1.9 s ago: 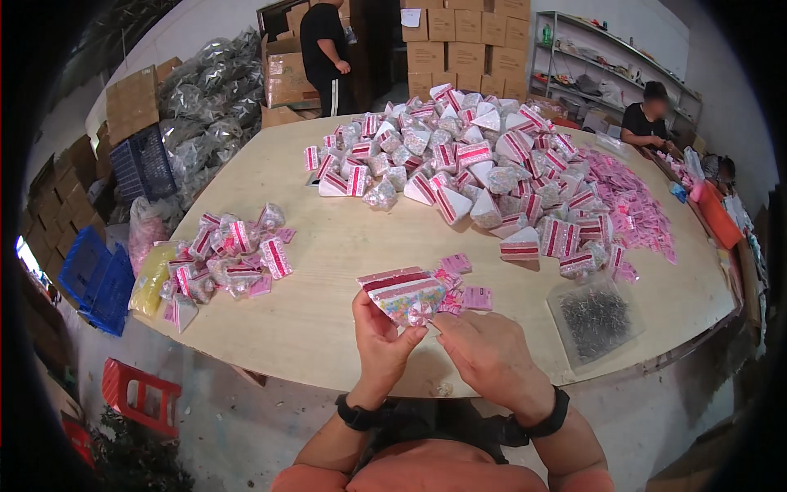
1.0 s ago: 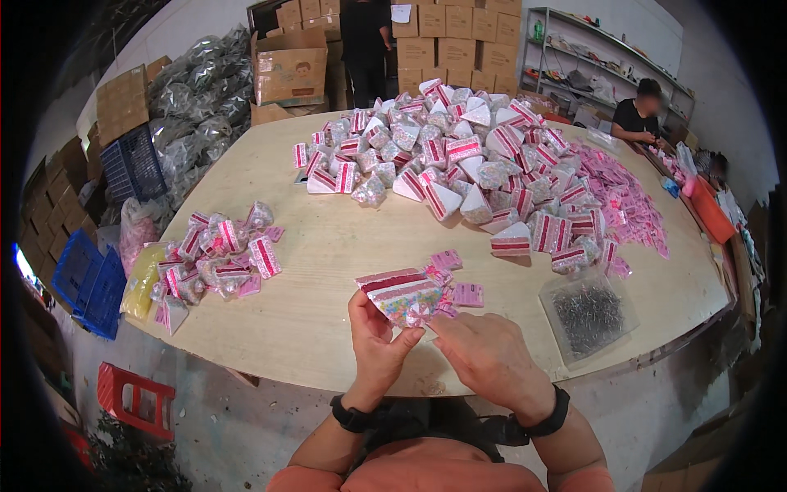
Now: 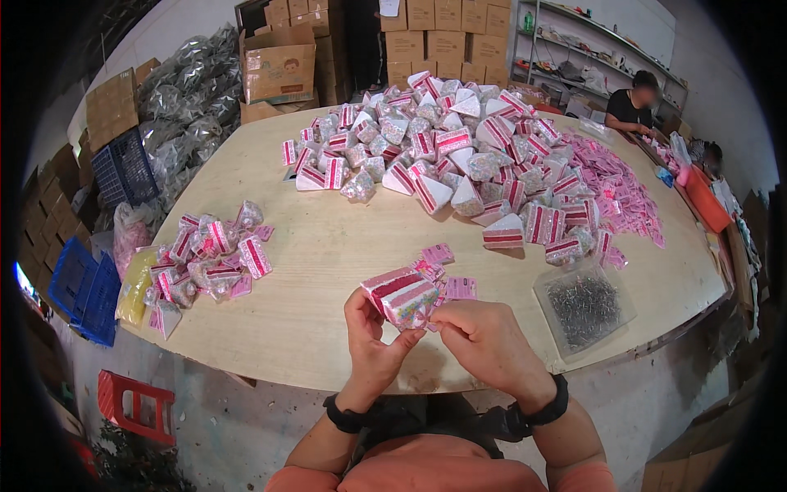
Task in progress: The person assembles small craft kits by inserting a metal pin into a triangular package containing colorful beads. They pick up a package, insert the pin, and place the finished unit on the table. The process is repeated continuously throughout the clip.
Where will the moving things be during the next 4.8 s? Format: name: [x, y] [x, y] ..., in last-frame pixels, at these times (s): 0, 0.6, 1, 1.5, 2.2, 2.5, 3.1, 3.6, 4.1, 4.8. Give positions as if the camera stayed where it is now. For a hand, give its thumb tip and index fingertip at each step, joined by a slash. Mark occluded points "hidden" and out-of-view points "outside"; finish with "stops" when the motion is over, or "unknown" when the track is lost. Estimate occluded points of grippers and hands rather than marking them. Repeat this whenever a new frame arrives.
wrapped cake-slice ornament: [402, 298] [405, 299] [409, 299] [405, 303] [354, 306] [374, 319] [393, 318] [393, 315] [395, 317] [403, 316]
left hand: [427, 332]/[376, 281] [428, 333]/[380, 285] [430, 331]/[384, 283] [425, 328]/[385, 284] [379, 329]/[333, 298] [391, 340]/[355, 307] [413, 344]/[372, 301] [416, 342]/[368, 300] [419, 346]/[370, 302] [424, 346]/[380, 300]
right hand: [445, 326]/[445, 326] [447, 327]/[444, 325] [453, 324]/[446, 320] [449, 324]/[440, 317] [398, 321]/[394, 317] [404, 342]/[397, 330] [429, 342]/[426, 338] [433, 334]/[428, 335] [436, 336]/[429, 337] [448, 336]/[442, 334]

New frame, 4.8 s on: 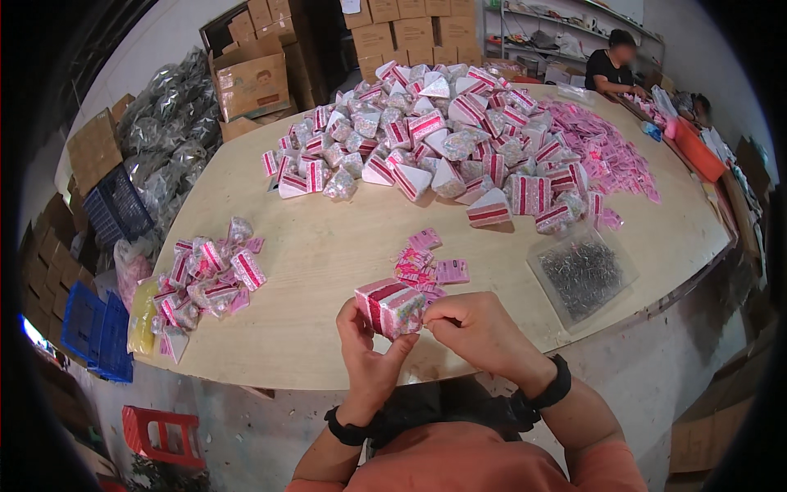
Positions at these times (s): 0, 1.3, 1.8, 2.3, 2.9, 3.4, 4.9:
wrapped cake-slice ornament: [391, 307] [403, 311] [405, 314] [409, 314] [410, 309] [408, 307] [406, 304]
left hand: [416, 334]/[366, 294] [422, 333]/[391, 301] [424, 334]/[397, 306] [426, 336]/[393, 297] [425, 330]/[395, 295] [407, 315]/[392, 294] [431, 364]/[431, 374]
right hand: [436, 321]/[430, 320] [446, 332]/[441, 327] [448, 333]/[442, 329] [442, 327]/[439, 323] [455, 322]/[447, 319] [470, 333]/[470, 336] [444, 375]/[443, 365]

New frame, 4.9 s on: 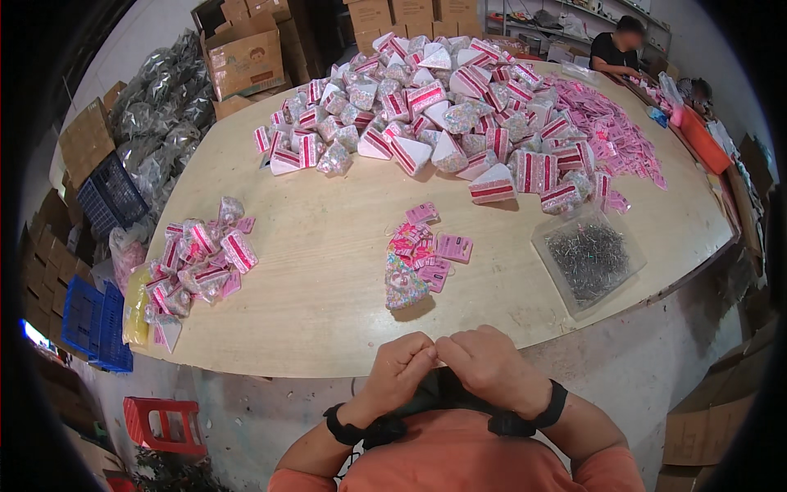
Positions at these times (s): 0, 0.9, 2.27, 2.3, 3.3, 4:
left hand: [432, 351]/[432, 361] [413, 312]/[386, 272] [421, 317]/[377, 272] [422, 317]/[377, 272] [413, 320]/[371, 278] [413, 321]/[371, 279]
right hand: [446, 363]/[444, 353] [454, 334]/[453, 323] [436, 332]/[430, 318] [436, 332]/[430, 318] [440, 321]/[430, 319] [439, 323]/[433, 324]

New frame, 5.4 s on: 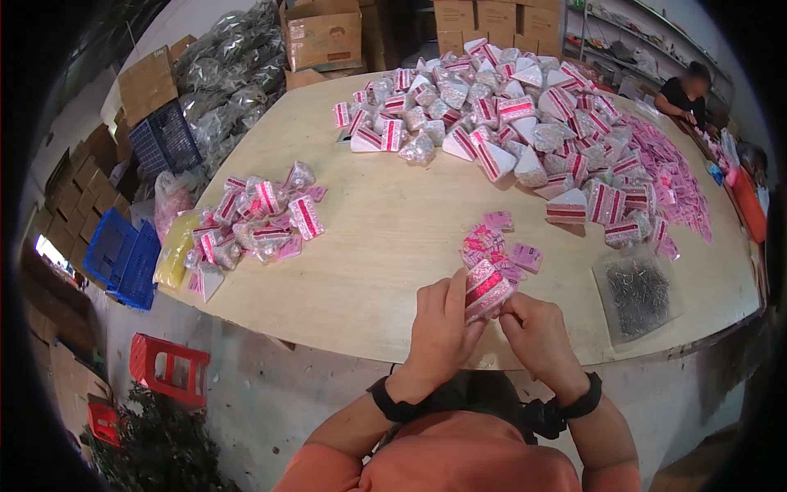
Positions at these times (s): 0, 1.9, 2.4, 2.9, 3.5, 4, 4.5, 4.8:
wrapped cake-slice ornament: [486, 292] [445, 301] [278, 217] [258, 205] stops
left hand: [480, 320]/[463, 269] [462, 330]/[441, 286] [288, 234]/[283, 224] [313, 258]/[307, 240] [433, 311]/[435, 291] [463, 311]/[462, 293] [456, 277]/[464, 260] [452, 263]/[454, 260]
right hand: [504, 314]/[504, 312] [473, 322]/[476, 317] [702, 438]/[654, 408] unknown

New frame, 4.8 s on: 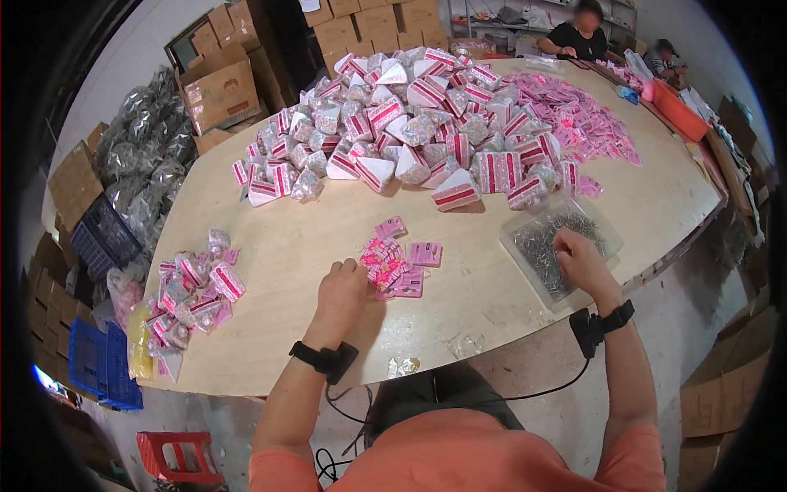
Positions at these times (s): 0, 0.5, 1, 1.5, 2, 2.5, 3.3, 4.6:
pink tag with string loop: hidden hidden [361, 260] [368, 266] [389, 268] [354, 290] [400, 296] hidden
pink tag with string loop: hidden hidden hidden [383, 281] [412, 284] [416, 270] stops
left hand: [359, 282]/[361, 278] [364, 280]/[363, 273] [348, 247]/[348, 251] [353, 240]/[353, 246] [362, 242]/[364, 247] [343, 263]/[346, 269] [387, 276]/[390, 281] [404, 289]/[395, 292]
right hand: [562, 253]/[560, 248] [559, 254]/[554, 251] [556, 244]/[555, 245] [541, 240]/[541, 237] [430, 293]/[428, 292] [436, 271]/[436, 271] [426, 280]/[424, 279] [420, 284]/[414, 289]

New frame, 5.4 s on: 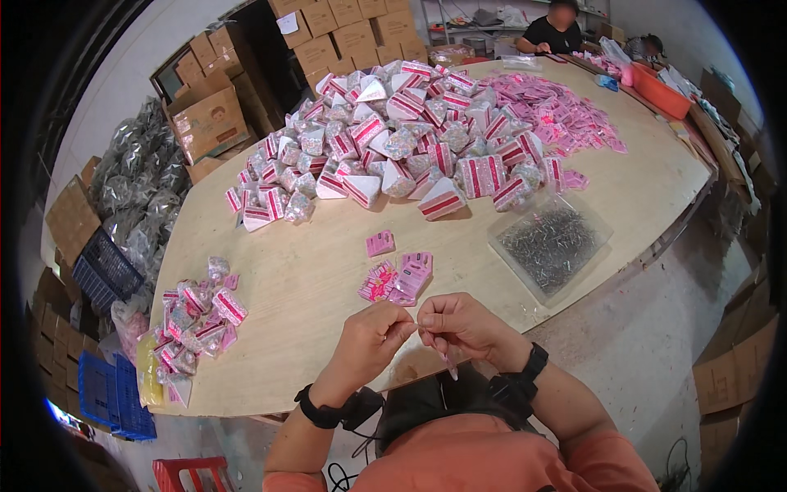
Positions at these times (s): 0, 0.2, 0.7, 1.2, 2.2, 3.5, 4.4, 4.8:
wrapped cake-slice ornament: [441, 199] [441, 199] [441, 199] [441, 199] [438, 189] [350, 307] stops
pink tag with string loop: [450, 365] [439, 353] hidden hidden [491, 350] hidden hidden hidden
small metal pin: [417, 323] [414, 318] [412, 312] [442, 302] hidden [383, 314] stops
left hand: [411, 328]/[406, 320] [411, 318]/[404, 321] [412, 312]/[412, 323] [409, 282]/[408, 298] [449, 205]/[431, 176] [347, 321]/[337, 286] [356, 328]/[335, 289] [355, 327]/[335, 291]
right hand: [422, 320]/[423, 327] [413, 322]/[412, 309] [418, 324]/[421, 314] [446, 304]/[444, 304] [473, 308]/[467, 309] [399, 326]/[391, 314] [398, 329]/[394, 325] [398, 329]/[399, 328]

